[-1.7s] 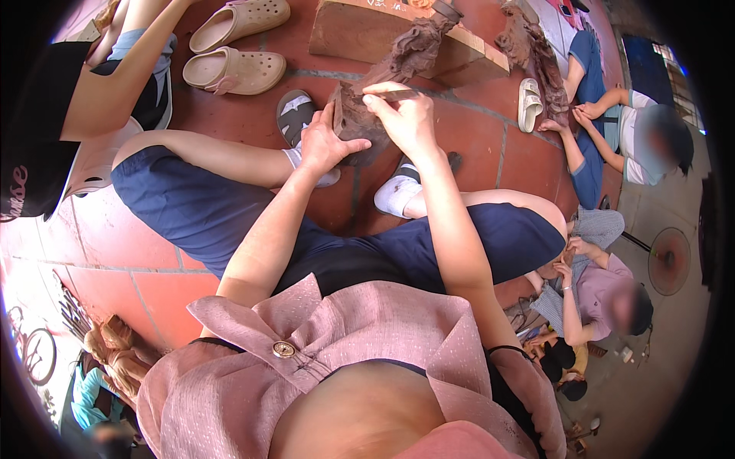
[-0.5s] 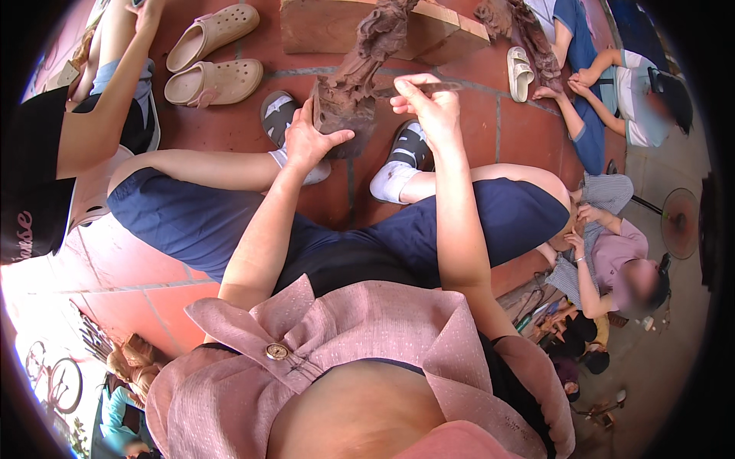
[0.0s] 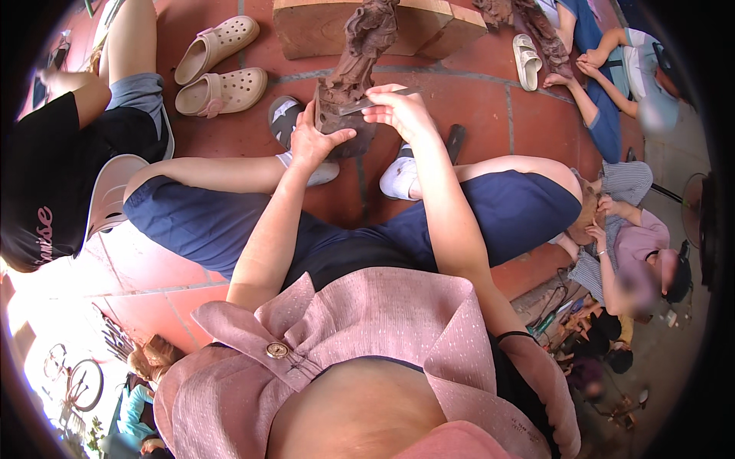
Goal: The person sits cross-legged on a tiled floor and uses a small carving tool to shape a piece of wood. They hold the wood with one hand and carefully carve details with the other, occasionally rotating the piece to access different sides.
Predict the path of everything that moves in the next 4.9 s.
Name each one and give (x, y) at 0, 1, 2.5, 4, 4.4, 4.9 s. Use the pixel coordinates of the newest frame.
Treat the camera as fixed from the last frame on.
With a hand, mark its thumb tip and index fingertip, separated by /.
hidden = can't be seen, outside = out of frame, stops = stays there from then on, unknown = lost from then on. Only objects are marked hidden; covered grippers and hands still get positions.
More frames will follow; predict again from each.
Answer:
dark brown carved wooden statue: (355, 69) (357, 66) (341, 58) (343, 57) (350, 65) (355, 61)
flat metal carving tool: (374, 102) (403, 83) (394, 102) hidden hidden (355, 157)
left hand: (353, 135)/(317, 101) (353, 135)/(317, 99) (340, 127)/(315, 98) (317, 90)/(300, 72) (368, 54)/(334, 50) (361, 55)/(337, 53)
right hand: (376, 92)/(373, 91) (410, 78)/(409, 77) (381, 89)/(383, 109) (365, 100)/(359, 114) (363, 120)/(355, 132) (365, 116)/(351, 128)

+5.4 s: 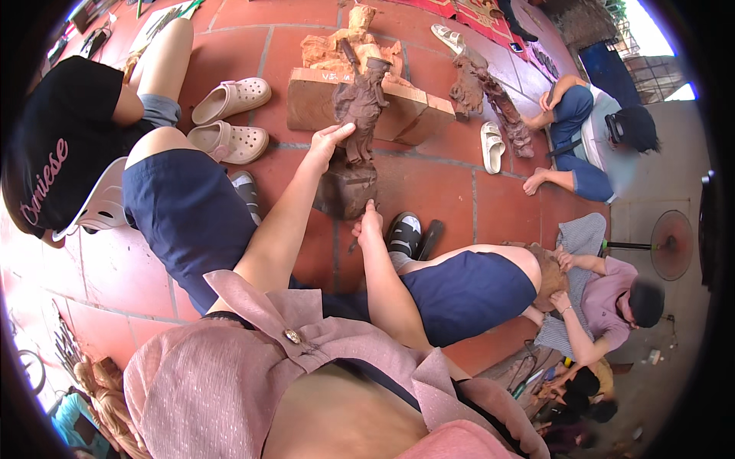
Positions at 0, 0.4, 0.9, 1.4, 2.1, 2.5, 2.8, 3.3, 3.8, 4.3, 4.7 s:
dark brown carved wooden statue: (358, 138) (344, 138) (355, 133) (327, 139) (352, 135) (346, 129) (347, 135) stops
flat metal carving tool: (356, 235) (382, 211) (379, 166) (351, 148) (318, 129) (309, 131) (313, 130) (317, 120) (310, 124) (305, 117) (311, 126)
left hand: (352, 125)/(347, 127) (331, 120)/(333, 118) (331, 130)/(321, 121) (347, 174)/(340, 157) (320, 119)/(324, 116) (313, 123)/(317, 120) (318, 120)/(320, 117) (320, 112)/(323, 110) (319, 113)/(321, 112) (317, 105)/(317, 108) (319, 114)/(320, 113)
right hand: (371, 198)/(362, 209) (386, 169)/(369, 187) (395, 142)/(375, 154) (328, 172)/(334, 164) (391, 100)/(396, 72) (364, 99)/(371, 66) (366, 92)/(375, 67) stops

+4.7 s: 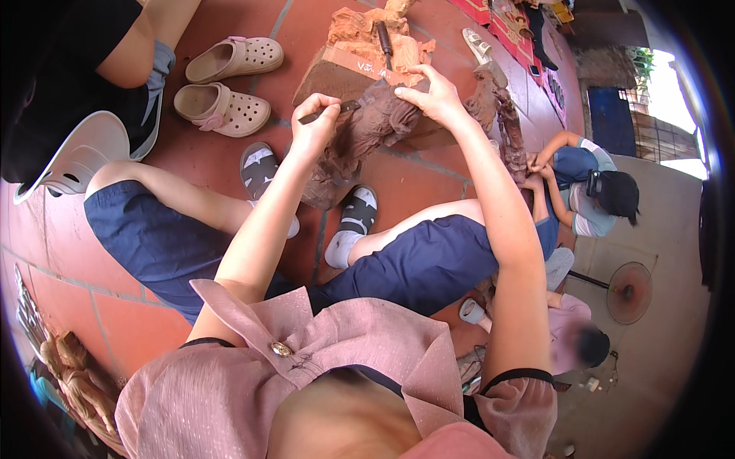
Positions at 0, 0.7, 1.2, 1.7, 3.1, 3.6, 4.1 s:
dark brown carved wooden statue: (361, 135) (360, 131) (361, 133) (361, 130) (378, 128) (378, 127) (370, 128)
flat metal carving tool: (326, 112) (328, 106) (321, 116) (327, 97) (369, 101) stops
left hand: (339, 101)/(340, 100) (338, 98)/(341, 99) (332, 104)/(338, 101) (337, 92)/(343, 89) (383, 99)/(385, 89) (386, 96)/(387, 88) (378, 92)/(379, 84)
right hand: (397, 92)/(412, 70) (395, 87)/(410, 67) (397, 84)/(413, 69) (398, 82)/(415, 68) (427, 88)/(429, 74) stops

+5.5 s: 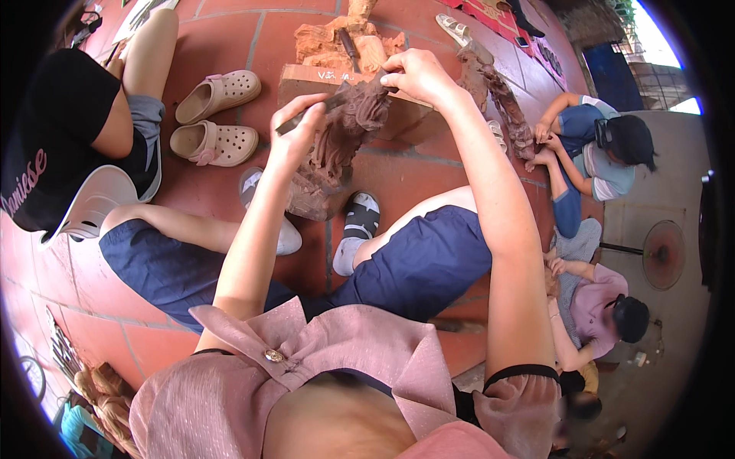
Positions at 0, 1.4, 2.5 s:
flat metal carving tool: (308, 115) (334, 135) (328, 156)
left hand: (317, 106)/(322, 99) (347, 122)/(347, 119) (342, 140)/(343, 135)

